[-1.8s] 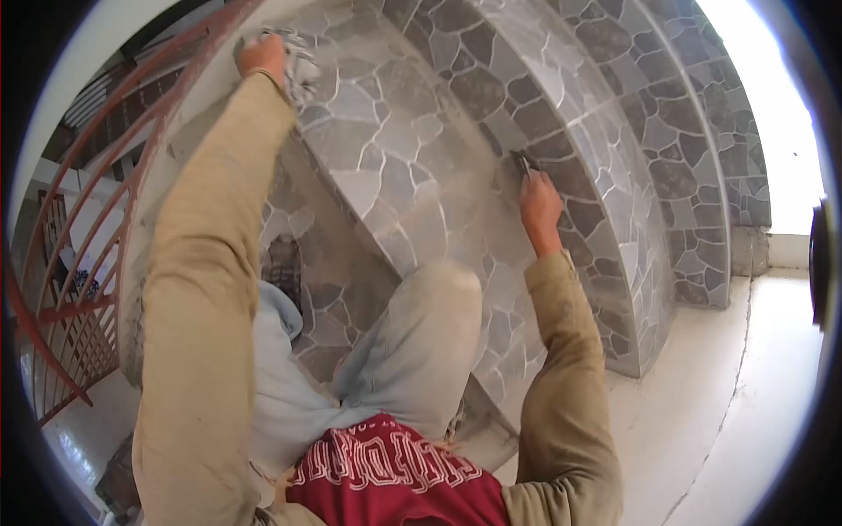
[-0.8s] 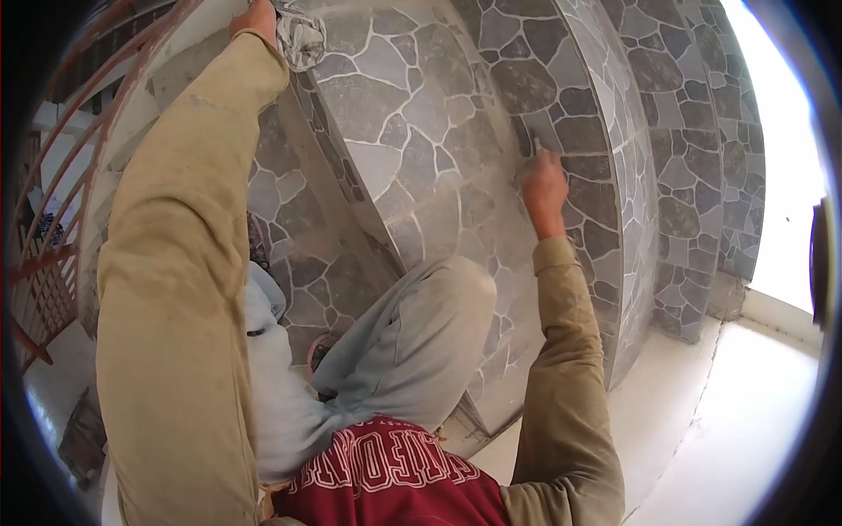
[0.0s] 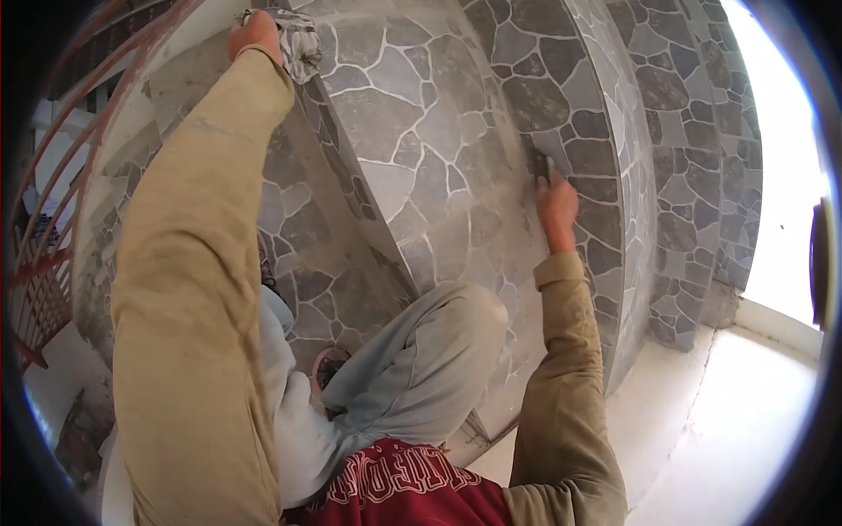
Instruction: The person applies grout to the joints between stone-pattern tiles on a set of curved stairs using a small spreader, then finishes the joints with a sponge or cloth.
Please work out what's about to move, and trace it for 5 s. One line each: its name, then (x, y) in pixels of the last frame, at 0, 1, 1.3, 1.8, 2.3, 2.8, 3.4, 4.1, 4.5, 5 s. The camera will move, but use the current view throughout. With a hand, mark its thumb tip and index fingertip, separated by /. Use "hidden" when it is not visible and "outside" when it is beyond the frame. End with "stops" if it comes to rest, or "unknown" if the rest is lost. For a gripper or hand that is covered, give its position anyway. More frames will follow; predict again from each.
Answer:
gray striped cloth: (297, 45) (277, 53) (274, 57) (262, 64) (247, 69) (260, 46) outside (214, 6) outside outside
small metal grout spreader: (542, 166) (515, 109) (466, 138) (519, 139) (468, 157) (508, 141) (509, 139) (511, 136) (465, 144) (512, 145)
left hand: (255, 19)/(251, 27) (236, 36)/(235, 38) (237, 42)/(235, 43) (224, 47)/(227, 44) (218, 55)/(223, 56) (233, 29)/(239, 32) outside outside outside outside
right hand: (534, 182)/(538, 177) (511, 124)/(515, 120) (492, 145)/(493, 140) (517, 159)/(516, 151) (497, 167)/(496, 162) (509, 163)/(510, 157) (515, 155)/(516, 151) (507, 154)/(510, 146) (493, 163)/(491, 146) (511, 163)/(518, 148)

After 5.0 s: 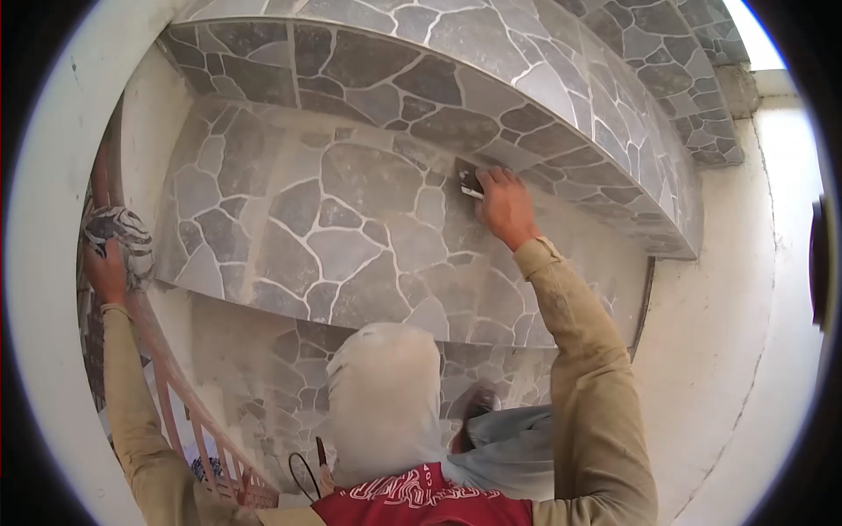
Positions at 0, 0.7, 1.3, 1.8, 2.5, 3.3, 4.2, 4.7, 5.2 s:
small metal grout spreader: (471, 181) (442, 227) (427, 185) (412, 187) (414, 178) (379, 151) (341, 183) (315, 187) (309, 176)
right hand: (485, 201)/(478, 178) (463, 215)/(463, 202) (442, 196)/(438, 186) (433, 185)/(431, 176) (428, 193)/(421, 182) (388, 171)/(386, 161) (356, 179)/(350, 170) (329, 182)/(324, 173) (321, 170)/(323, 163)

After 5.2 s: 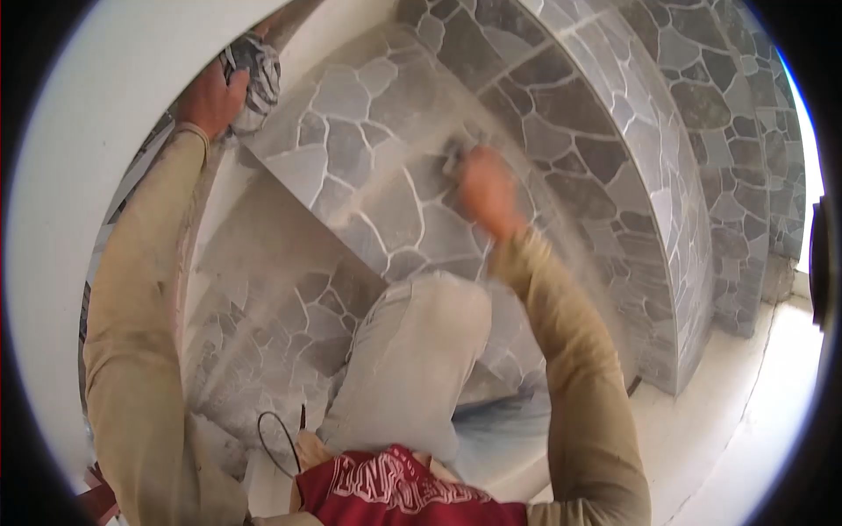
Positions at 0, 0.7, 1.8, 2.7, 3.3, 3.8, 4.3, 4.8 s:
small metal grout spreader: (457, 158) (486, 132) (456, 155) (463, 119) (458, 137) (447, 130) (447, 119) (450, 121)
right hand: (472, 160)/(474, 155) (488, 156)/(485, 147) (469, 155)/(477, 144) (473, 139)/(472, 133) (472, 141)/(474, 135) (464, 134)/(463, 130) stops

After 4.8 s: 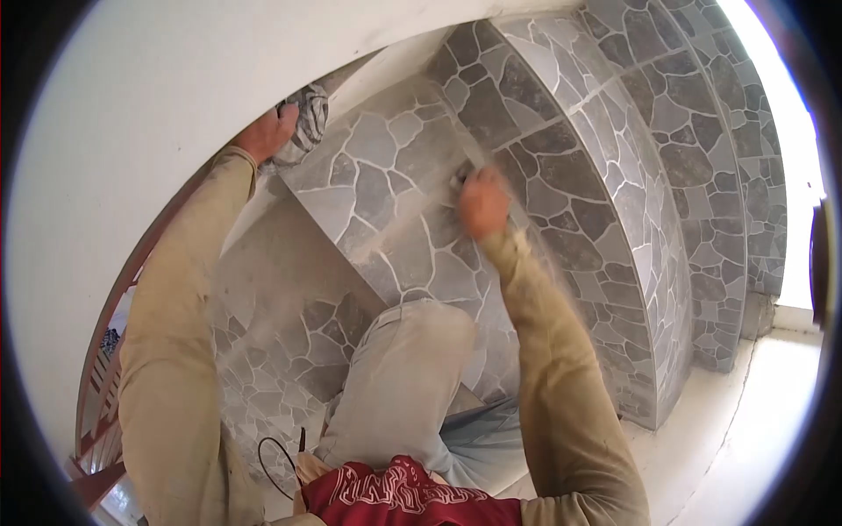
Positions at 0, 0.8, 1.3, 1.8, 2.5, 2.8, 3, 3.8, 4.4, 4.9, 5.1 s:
gray striped cloth: (305, 121) (304, 120) (307, 116) (306, 114) (306, 116) (306, 113) (306, 114) (300, 116) (293, 112) stops
small metal grout spreader: (464, 176) (505, 175) (505, 168) (481, 164) (505, 198) (515, 192) (516, 192) (554, 224) (567, 269) (577, 283) (584, 285)
left hand: (290, 109)/(273, 83) (290, 107)/(272, 83) (288, 102)/(270, 79) (287, 105)/(269, 83) (290, 105)/(271, 83) (288, 103)/(270, 78) (288, 102)/(271, 80) (289, 97)/(272, 66) (286, 97)/(265, 79) (282, 93)/(264, 76) (281, 93)/(263, 74)
right hand: (473, 187)/(476, 181) (515, 183)/(515, 171) (512, 183)/(516, 177) (501, 171)/(500, 170) (516, 211)/(515, 198) (525, 210)/(528, 199) (521, 203)/(523, 197) (550, 241)/(552, 230) (570, 284)/(569, 273) (580, 296)/(580, 285) (585, 298)/(585, 289)

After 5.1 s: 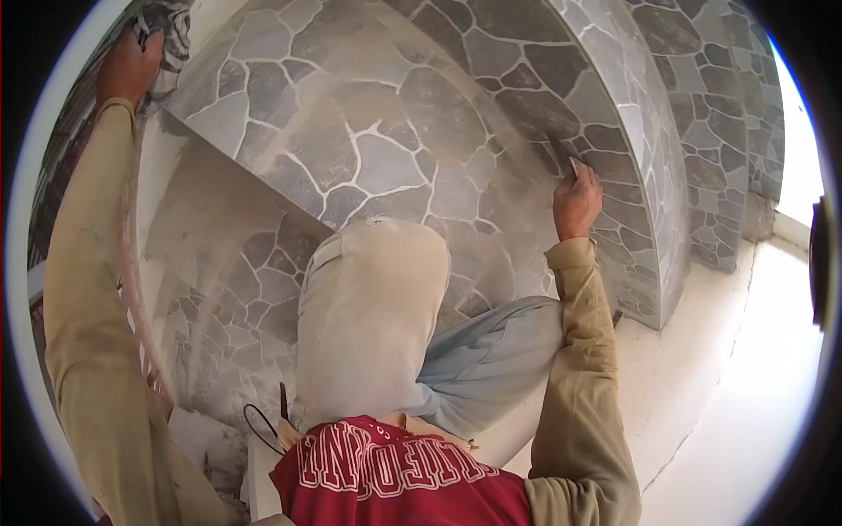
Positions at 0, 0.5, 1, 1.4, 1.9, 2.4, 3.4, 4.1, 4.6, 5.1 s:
small metal grout spreader: (562, 158) (548, 164) (519, 179) (492, 178) (388, 76) (383, 34) (370, 70) (363, 93) (358, 66) (380, 82)
left hand: (154, 31)/(137, 24) (155, 29)/(138, 24) (157, 28)/(137, 22) (158, 30)/(136, 19) (154, 33)/(134, 27) (154, 32)/(133, 22) (156, 36)/(138, 21) (157, 27)/(136, 7) (158, 37)/(137, 18) (156, 33)/(134, 17)
right hand: (566, 174)/(564, 163) (553, 181)/(553, 172) (537, 201)/(536, 188) (507, 189)/(507, 180) (406, 89)/(408, 85) (388, 58)/(390, 57) (381, 104)/(361, 84) (371, 96)/(350, 83) (368, 89)/(350, 70) (396, 82)/(378, 60)

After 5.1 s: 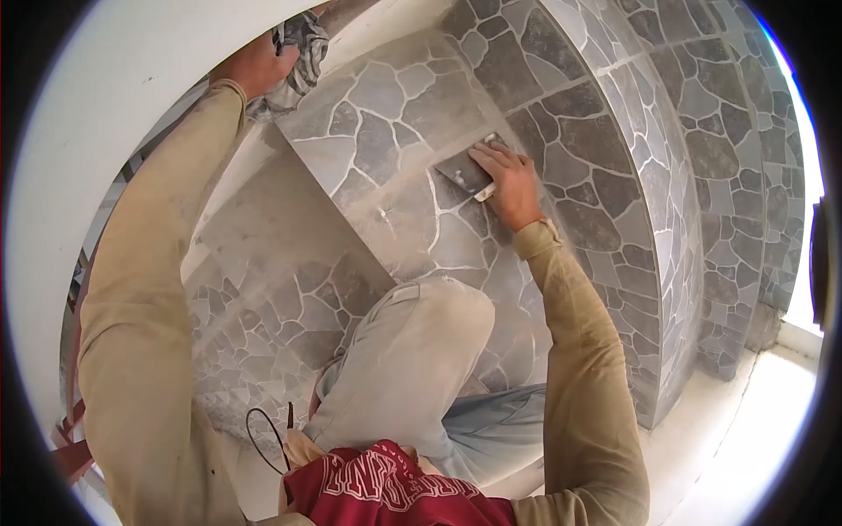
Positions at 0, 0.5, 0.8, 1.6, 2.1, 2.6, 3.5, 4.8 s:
small metal grout spreader: (471, 170) (470, 169) (471, 165) (466, 168) (463, 172) (470, 173) (458, 166) (441, 175)
left hand: (288, 44)/(270, 14) (291, 41)/(275, 7) (283, 41)/(267, 10) (287, 43)/(267, 16) (290, 40)/(270, 15) (289, 45)/(268, 18) (288, 49)/(265, 23) (285, 50)/(276, 33)
right hand: (484, 173)/(474, 150) (485, 172)/(474, 149) (484, 173)/(473, 150) (477, 169)/(471, 144) (479, 170)/(468, 147) (486, 174)/(476, 150) (471, 174)/(457, 148) (453, 180)/(440, 158)

